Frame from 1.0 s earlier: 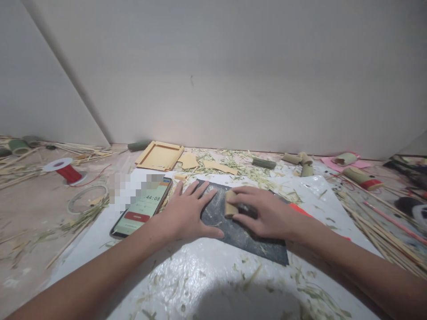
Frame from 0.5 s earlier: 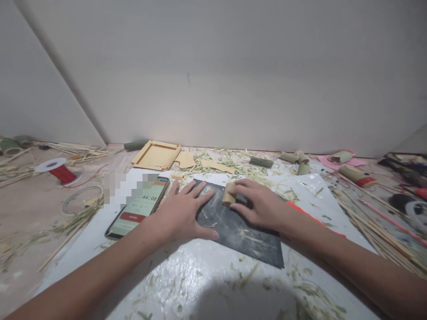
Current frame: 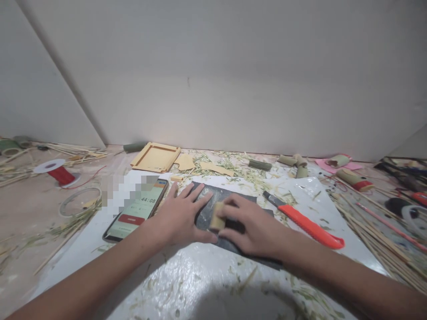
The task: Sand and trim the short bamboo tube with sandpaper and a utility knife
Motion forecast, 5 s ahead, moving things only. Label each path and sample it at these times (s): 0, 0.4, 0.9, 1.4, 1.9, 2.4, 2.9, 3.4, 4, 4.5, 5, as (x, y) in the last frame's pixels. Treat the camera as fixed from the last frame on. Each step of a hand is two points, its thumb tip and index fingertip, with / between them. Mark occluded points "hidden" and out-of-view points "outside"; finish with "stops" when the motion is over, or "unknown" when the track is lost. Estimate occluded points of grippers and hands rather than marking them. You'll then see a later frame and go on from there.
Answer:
short pale bamboo tube: (218, 217) (227, 196) (229, 191) (231, 191) (224, 201) (229, 194) (231, 191) (227, 216) (238, 196) (231, 203) (226, 205)
dark sandpaper sheet: (235, 223) (235, 222) (235, 221) (235, 219) (234, 221) (234, 220) (233, 218) (232, 220) (231, 214) (227, 213) (225, 213)
right hand: (227, 220)/(225, 215) (227, 216)/(227, 211) (227, 212)/(226, 208) (229, 206)/(224, 199) (228, 213)/(223, 205) (224, 212)/(217, 206) (228, 205)/(223, 200) (231, 216)/(225, 210) (235, 216)/(227, 211) (233, 209)/(230, 208) (228, 209)/(225, 211)

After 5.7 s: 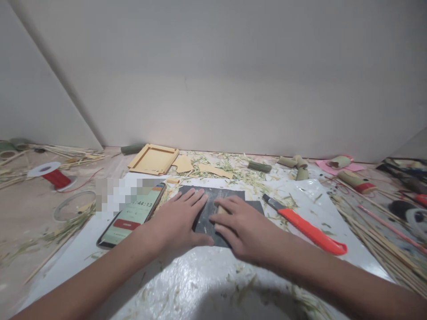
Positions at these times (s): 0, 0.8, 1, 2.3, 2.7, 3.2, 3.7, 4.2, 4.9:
short pale bamboo tube: (223, 213) (225, 200) (217, 216) (222, 200) (220, 196) (219, 192) (220, 189) (209, 206) (219, 188)
dark sandpaper sheet: (222, 217) (222, 212) (220, 212) (220, 212) (221, 213) (221, 212) (221, 211) (219, 212) (216, 209)
left hand: (217, 241)/(209, 194) (216, 240)/(209, 193) (217, 240)/(209, 193) (217, 241)/(208, 193) (217, 239)/(207, 193) (218, 239)/(201, 190) stops
right hand: (224, 214)/(217, 211) (221, 208)/(214, 205) (220, 209)/(214, 205) (223, 205)/(226, 211) (223, 209)/(215, 203) (220, 206)/(217, 200) (216, 208)/(210, 203) (212, 210)/(211, 213) (219, 196)/(221, 197)

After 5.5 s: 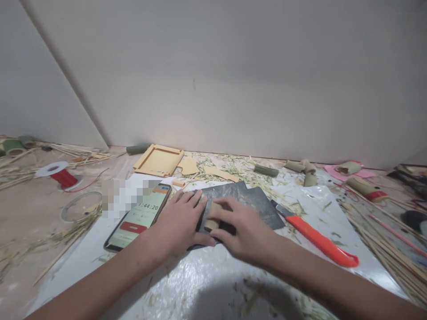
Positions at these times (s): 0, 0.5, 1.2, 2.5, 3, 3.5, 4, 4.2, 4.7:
short pale bamboo tube: (213, 218) (210, 217) (218, 202) (227, 187) (227, 196) (230, 200) (230, 208) (229, 209) (234, 206)
dark sandpaper sheet: (218, 214) (216, 214) (219, 214) (222, 223) stops
left hand: (216, 243)/(207, 198) (217, 244)/(207, 198) (218, 245)/(208, 197) (221, 194)/(221, 176) (226, 207)/(230, 178) (226, 209)/(234, 178) (229, 209)/(243, 195) (226, 204)/(241, 194) (231, 215)/(236, 200)
right hand: (220, 213)/(215, 208) (219, 216)/(219, 215) (223, 215)/(213, 208) (236, 193)/(233, 182) (227, 213)/(222, 189) (231, 212)/(226, 195) (231, 214)/(224, 195) (233, 213)/(226, 194) (233, 211)/(232, 193)

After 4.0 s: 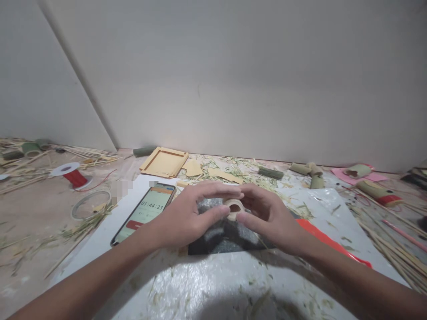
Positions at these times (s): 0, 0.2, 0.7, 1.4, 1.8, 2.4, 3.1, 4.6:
short pale bamboo tube: (234, 208) (233, 208) (238, 207) (242, 209) (236, 204) (229, 219) (233, 204) (235, 197)
left hand: (233, 208)/(246, 196) (229, 204)/(245, 194) (235, 215)/(240, 201) (236, 214)/(233, 189) (227, 216)/(226, 182) (223, 252)/(217, 201) (224, 251)/(218, 199) unknown
right hand: (235, 214)/(228, 195) (237, 213)/(229, 194) (236, 212)/(236, 193) (247, 195)/(234, 210) (237, 207)/(228, 197) (231, 217)/(236, 219) (232, 209)/(237, 210) (233, 202)/(238, 206)

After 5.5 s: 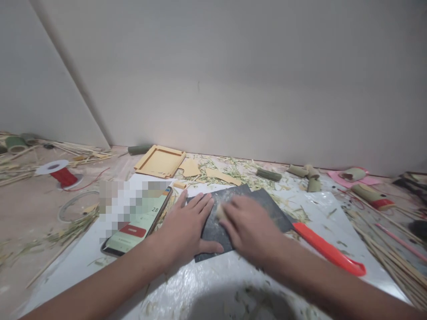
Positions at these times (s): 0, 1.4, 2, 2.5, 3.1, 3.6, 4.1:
short pale bamboo tube: (226, 213) (225, 216) (253, 170) (255, 164) (235, 203) (239, 194) (237, 191)
right hand: (228, 210)/(232, 215) (230, 222)/(225, 229) (248, 178)/(245, 170) (254, 171)/(251, 162) (235, 212)/(236, 216) (233, 207)/(237, 213) (233, 201)/(236, 206)

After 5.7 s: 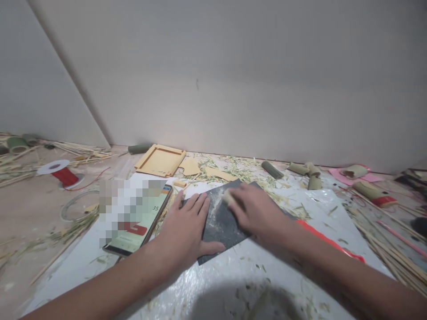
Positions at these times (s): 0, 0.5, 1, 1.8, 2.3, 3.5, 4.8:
short pale bamboo tube: (232, 200) (233, 193) (232, 194) (225, 192) (231, 191) (238, 201) (234, 194)
left hand: (226, 247)/(211, 201) (226, 245)/(210, 200) (225, 247)/(209, 200) (227, 234)/(216, 196) (229, 208)/(234, 190) (225, 255)/(214, 199) (223, 256)/(212, 199)
right hand: (225, 207)/(231, 216) (233, 192)/(232, 193) (227, 208)/(230, 213) (228, 194)/(221, 173) (241, 188)/(238, 169) (235, 210)/(238, 213) (233, 196)/(234, 197)

